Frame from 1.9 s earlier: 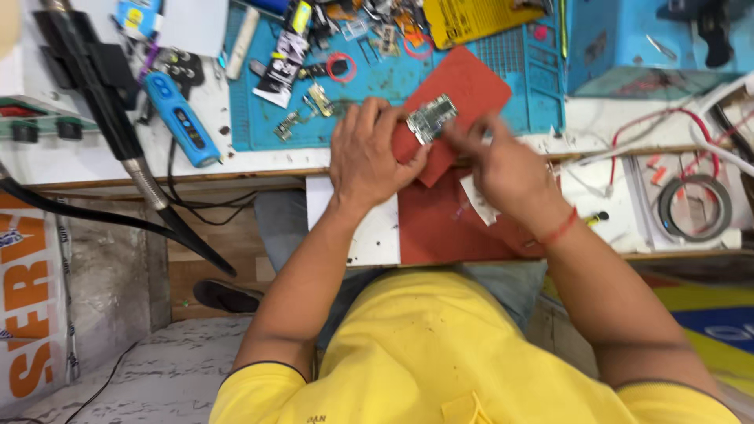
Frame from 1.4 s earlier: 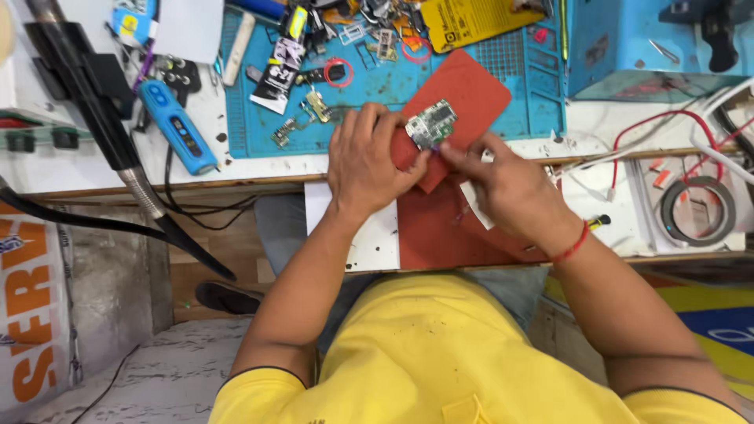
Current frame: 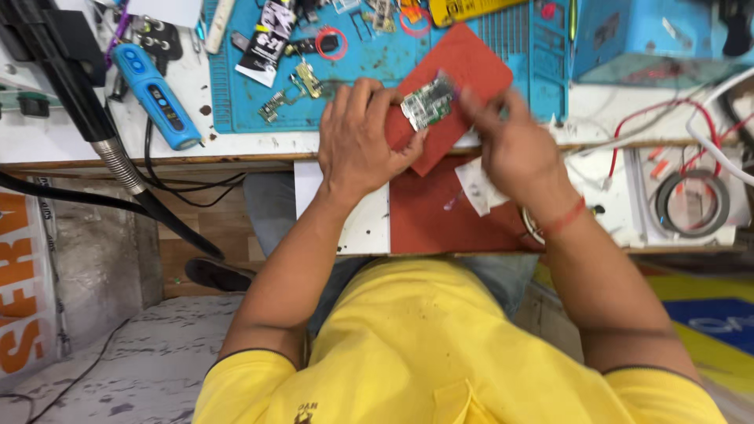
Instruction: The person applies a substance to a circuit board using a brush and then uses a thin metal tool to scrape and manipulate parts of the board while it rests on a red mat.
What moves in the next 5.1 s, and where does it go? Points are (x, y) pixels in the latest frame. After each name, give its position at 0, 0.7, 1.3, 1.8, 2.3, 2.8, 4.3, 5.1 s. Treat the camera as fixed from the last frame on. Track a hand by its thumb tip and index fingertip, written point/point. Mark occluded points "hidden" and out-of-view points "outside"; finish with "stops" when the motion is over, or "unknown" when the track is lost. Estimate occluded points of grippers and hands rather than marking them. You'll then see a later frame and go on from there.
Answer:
small green circuit board: (426, 105) (423, 99) (422, 99) (420, 114) (416, 116) (415, 116) (424, 114) (417, 121)
purple and white toothbrush: (454, 91) (451, 79) (437, 117) (419, 134) (427, 127) (440, 111) (440, 121) (439, 111)
right hand: (488, 144)/(457, 109) (476, 135)/(445, 106) (486, 138)/(448, 103) (456, 168)/(434, 137) (457, 150)/(429, 109) (461, 150)/(437, 113) (470, 146)/(447, 112) (470, 156)/(445, 125)

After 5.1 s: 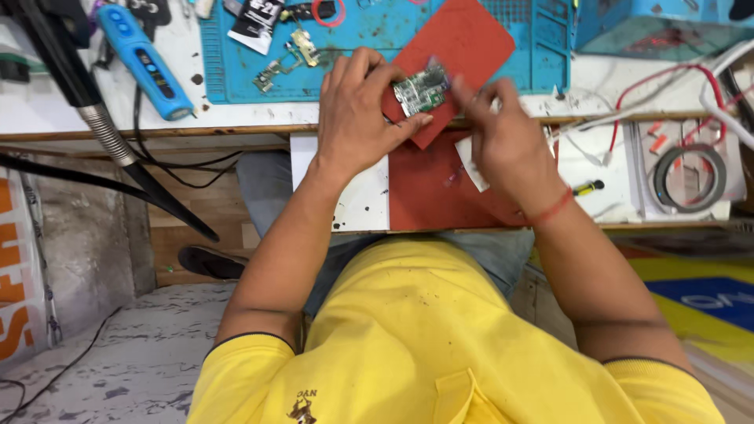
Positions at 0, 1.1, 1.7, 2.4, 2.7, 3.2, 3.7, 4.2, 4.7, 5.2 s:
small green circuit board: (422, 91) (424, 69) (413, 80) (433, 74) (429, 78) (427, 77) stops
purple and white toothbrush: (447, 80) (423, 96) (437, 69) (448, 80) (458, 60) (462, 60) (456, 77) (451, 79) (433, 91) (448, 69)
left hand: (427, 120)/(401, 78) (416, 107)/(398, 65) (421, 115)/(392, 69) (431, 112)/(407, 66) (428, 114)/(403, 72) (428, 116)/(402, 74) (428, 114)/(404, 71) (426, 113)/(398, 74) stops
right hand: (476, 130)/(452, 96) (468, 123)/(439, 85) (459, 123)/(438, 82) (479, 113)/(457, 77) (482, 112)/(453, 75) (487, 111)/(462, 75) (481, 122)/(456, 88) (479, 120)/(453, 86) (462, 124)/(440, 88) (476, 123)/(451, 78)

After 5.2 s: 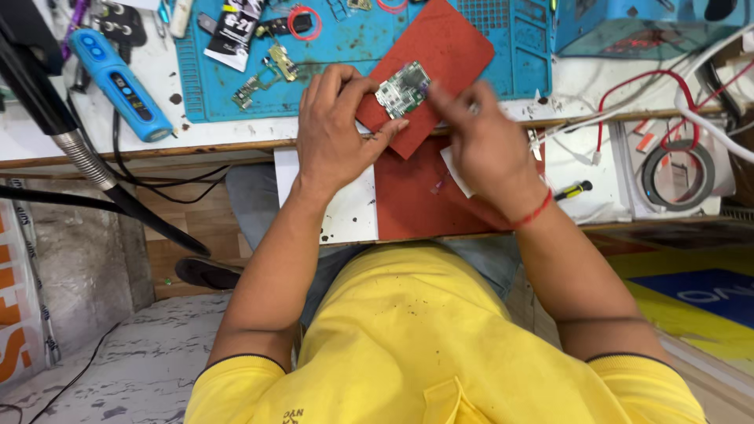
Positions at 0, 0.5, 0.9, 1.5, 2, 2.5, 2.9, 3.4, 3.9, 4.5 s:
purple and white toothbrush: (424, 87) (430, 75) (414, 96) (436, 76) (435, 77) (436, 79) (405, 118) (405, 118) (413, 119) (441, 78)
right hand: (455, 139)/(427, 96) (459, 122)/(430, 85) (453, 127)/(427, 91) (459, 128)/(437, 88) (457, 132)/(433, 88) (458, 125)/(437, 89) (449, 153)/(424, 111) (447, 150)/(422, 114) (451, 154)/(429, 109) (465, 130)/(440, 91)

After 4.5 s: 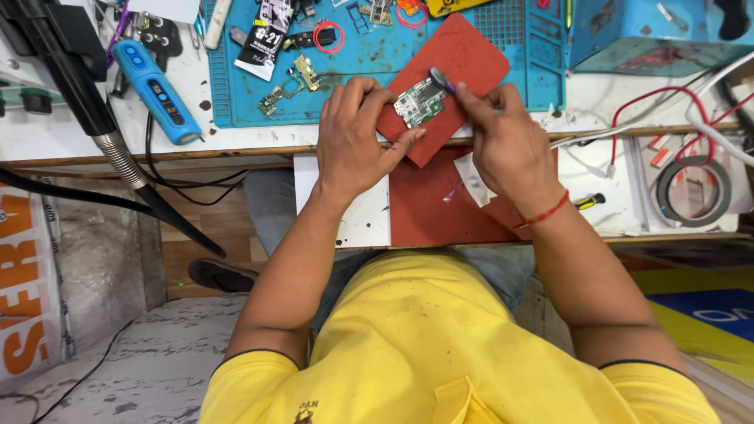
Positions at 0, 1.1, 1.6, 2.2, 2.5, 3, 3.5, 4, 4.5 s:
purple and white toothbrush: (450, 87) (419, 124) (419, 120) (428, 86) (421, 117) (412, 125) (436, 119) (417, 120) (420, 122)
left hand: (421, 136)/(393, 101) (417, 133)/(393, 98) (419, 134)/(393, 99) (421, 136)/(396, 97) (415, 132)/(389, 100) (409, 128)/(385, 91) (411, 126)/(386, 84) (410, 126)/(383, 91) (413, 129)/(390, 89)
right hand: (471, 137)/(448, 100) (469, 147)/(436, 116) (465, 147)/(435, 116) (464, 136)/(432, 99) (458, 143)/(436, 110) (456, 148)/(427, 119) (470, 140)/(443, 109) (465, 138)/(431, 109) (466, 149)/(433, 118)

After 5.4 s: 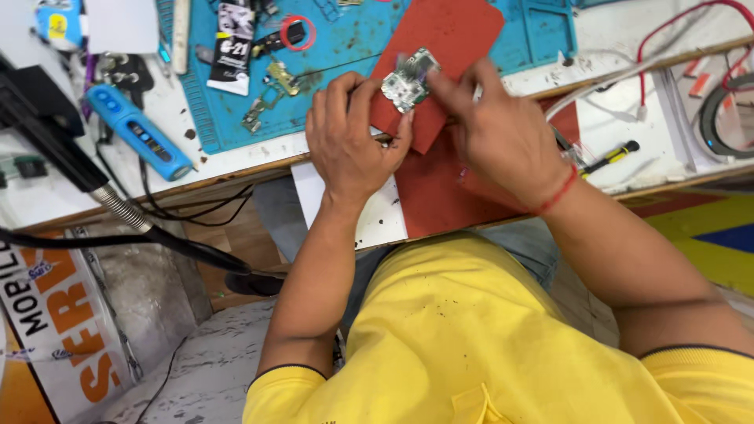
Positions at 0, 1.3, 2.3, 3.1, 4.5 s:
small green circuit board: (410, 80) (404, 88) (400, 96) (406, 103) (404, 104)
purple and white toothbrush: (423, 77) (391, 118) (432, 110) (419, 93) (418, 106)
left hand: (407, 117)/(378, 84) (402, 119)/(361, 82) (406, 120)/(368, 85) (395, 127)/(374, 85) (396, 132)/(377, 98)
right hand: (452, 130)/(424, 89) (441, 152)/(403, 102) (477, 131)/(443, 100) (461, 103)/(419, 86) (475, 116)/(422, 109)

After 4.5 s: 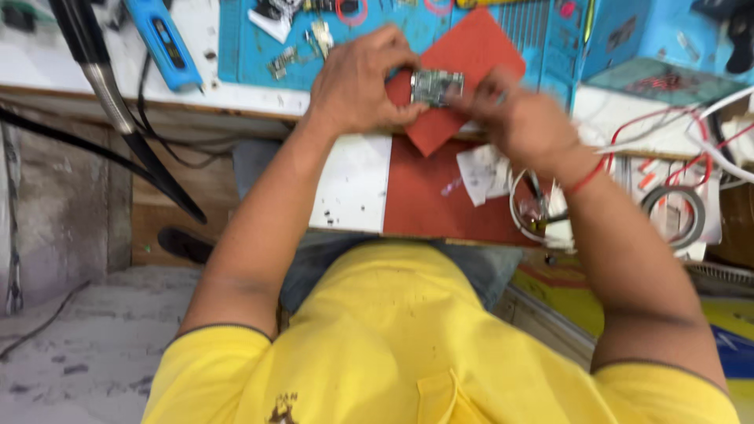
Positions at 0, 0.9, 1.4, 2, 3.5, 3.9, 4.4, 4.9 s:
small green circuit board: (436, 87) (441, 81) (444, 81) (447, 82) stops
purple and white toothbrush: (445, 95) (445, 100) (462, 90) (452, 97) (446, 108) (464, 91) (440, 109) (440, 106)
left hand: (420, 112)/(414, 73) (425, 110)/(409, 71) (432, 115)/(410, 74) (434, 116)/(416, 75) (437, 117)/(416, 77) (439, 118)/(418, 79) (437, 113)/(418, 70) (433, 113)/(416, 74)
right hand: (492, 120)/(449, 98) (472, 133)/(458, 91) (481, 128)/(470, 87) (472, 141)/(459, 101) (480, 146)/(464, 103) (493, 128)/(474, 90) (473, 139)/(457, 98) (473, 138)/(455, 102)

